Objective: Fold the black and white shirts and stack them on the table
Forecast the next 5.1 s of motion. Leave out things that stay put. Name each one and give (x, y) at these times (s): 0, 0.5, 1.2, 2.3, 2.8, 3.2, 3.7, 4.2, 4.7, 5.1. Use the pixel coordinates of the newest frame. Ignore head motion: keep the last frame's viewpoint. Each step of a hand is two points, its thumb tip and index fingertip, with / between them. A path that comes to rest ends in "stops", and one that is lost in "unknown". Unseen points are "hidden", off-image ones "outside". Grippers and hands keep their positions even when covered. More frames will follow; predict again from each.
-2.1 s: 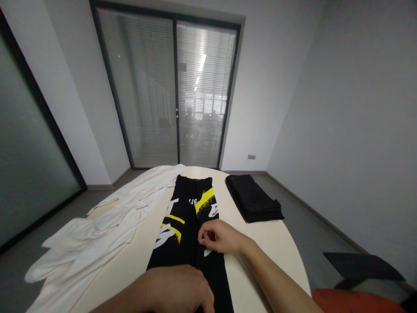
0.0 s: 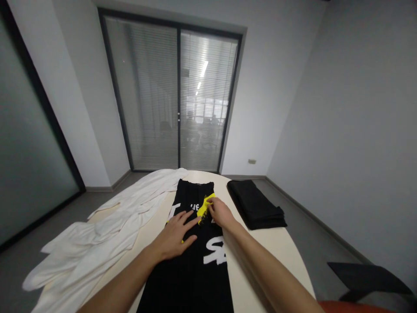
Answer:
black T-shirt with yellow and white print: (193, 243) (194, 233) (195, 225) (194, 229) (194, 231) (194, 231) (194, 230) (195, 233) (195, 238) (195, 238)
left hand: (194, 238)/(200, 218) (197, 243)/(201, 220) (197, 243)/(202, 218) (185, 226)/(185, 224) (182, 220)/(185, 222) (195, 230)/(190, 212) (193, 230)/(191, 214) (188, 229)/(192, 218) (189, 230)/(190, 215) (174, 222)/(178, 214)
right hand: (210, 206)/(207, 202) (216, 187)/(216, 191) (204, 181)/(207, 180) (188, 189)/(192, 191) (185, 191)/(192, 184) (187, 193)/(189, 185) (197, 193)/(197, 191) (189, 206)/(193, 199) (203, 230)/(204, 227) (220, 219)/(213, 216)

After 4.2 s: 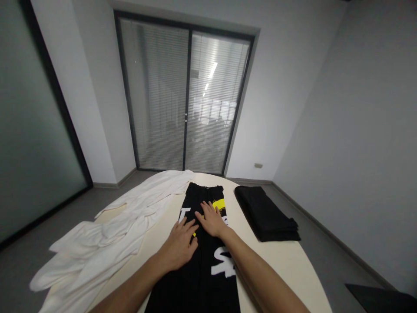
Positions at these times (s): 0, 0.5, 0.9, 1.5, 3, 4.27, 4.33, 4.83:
black T-shirt with yellow and white print: (202, 242) (203, 247) (202, 247) (206, 245) (206, 244) (208, 231) (208, 232) (209, 244)
left hand: (196, 238)/(199, 225) (196, 238)/(197, 222) (181, 229)/(185, 219) (190, 233)/(193, 231) (202, 257)/(200, 261) (197, 231)/(198, 227) (197, 232)/(199, 228) (192, 261)/(194, 256)
right hand: (197, 212)/(200, 204) (212, 240)/(212, 236) (228, 229)/(221, 225) (220, 235)/(214, 231) outside (221, 240)/(215, 229) (221, 240)/(215, 231) (226, 259)/(217, 258)

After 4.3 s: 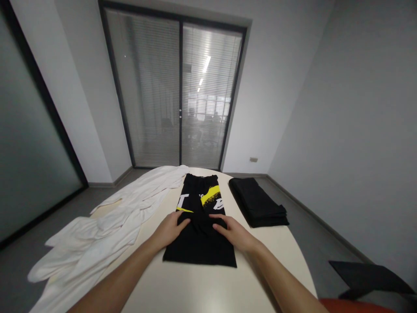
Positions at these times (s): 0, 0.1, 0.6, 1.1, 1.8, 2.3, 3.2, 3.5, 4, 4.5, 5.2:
black T-shirt with yellow and white print: (201, 219) (201, 219) (201, 230) (203, 238) (203, 228) (202, 228) (202, 252) stops
left hand: (191, 219)/(192, 216) (191, 220)/(192, 217) (185, 245)/(188, 242) unknown
right hand: (213, 225)/(208, 216) (212, 225)/(208, 219) (217, 242)/(210, 242) (222, 239)/(213, 240) (219, 225)/(217, 213) (209, 250)/(209, 243) (205, 309)/(205, 300) (220, 253)/(218, 241) (223, 260)/(214, 240) (225, 257)/(223, 248) (229, 246)/(228, 240)

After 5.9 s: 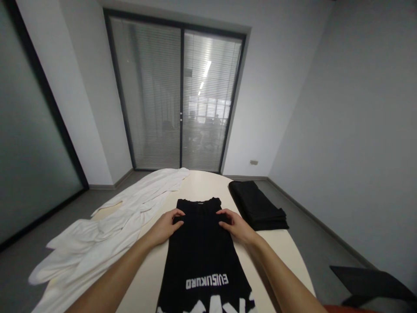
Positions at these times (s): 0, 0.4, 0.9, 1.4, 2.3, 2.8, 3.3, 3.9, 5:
black T-shirt with yellow and white print: (202, 254) (203, 253) (203, 253) (203, 252) (203, 254) (205, 256) (204, 245) (202, 242) (203, 237)
left hand: (183, 222)/(185, 216) (183, 217)/(187, 212) (184, 222)/(189, 216) (185, 223)/(190, 217) (179, 226)/(182, 214) (182, 213)/(182, 213) (181, 216)/(186, 207) (178, 215)/(180, 201) (177, 224)/(172, 230)
right hand: (218, 223)/(216, 214) (220, 213)/(218, 209) (221, 199)/(221, 199) (218, 197)/(219, 196) (218, 223)/(223, 219) (224, 212)/(226, 213) (220, 206)/(220, 196) (219, 205)/(215, 197) (222, 213)/(226, 220)

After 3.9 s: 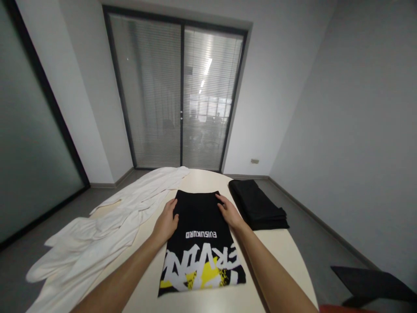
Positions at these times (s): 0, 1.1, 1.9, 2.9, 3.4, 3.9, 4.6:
black T-shirt with yellow and white print: (201, 241) (201, 236) (200, 214) (200, 215) (200, 220) (199, 218) (199, 215)
left hand: (177, 213)/(179, 200) (175, 222)/(171, 228) (178, 218)/(177, 213) (173, 239)/(170, 229) (171, 247)/(170, 239) (189, 244)/(194, 218) (183, 249)/(187, 242)
right hand: (218, 204)/(215, 195) (221, 212)/(225, 219) (219, 215)/(228, 224) (222, 232)/(226, 222) (223, 240)/(228, 233) (195, 239)/(194, 217) (205, 242)/(202, 241)

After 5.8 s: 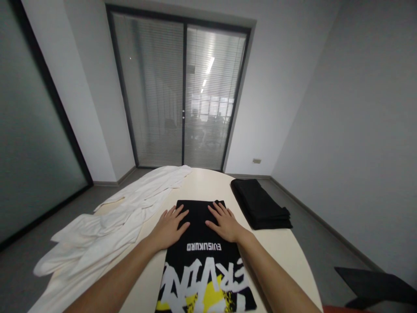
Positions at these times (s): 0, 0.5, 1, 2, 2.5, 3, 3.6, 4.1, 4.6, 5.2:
black T-shirt with yellow and white print: (204, 256) (204, 255) (204, 255) (204, 229) (206, 238) (204, 242) stops
left hand: (189, 223)/(189, 212) (182, 214)/(184, 207) (184, 207)/(185, 201) (180, 201)/(181, 194) (182, 221)/(183, 217) (174, 252)/(174, 245) (185, 228)/(175, 240) (193, 267)/(203, 222) (200, 262)/(198, 250) (191, 259)/(196, 253)
right hand: (206, 222)/(207, 207) (221, 208)/(223, 198) (223, 209)/(223, 199) (227, 197)/(229, 197) (230, 218)/(223, 210) (237, 251)/(231, 242) (223, 230)/(237, 237) (218, 259)/(207, 220) (212, 258)/(215, 246) (214, 265)/(213, 259)

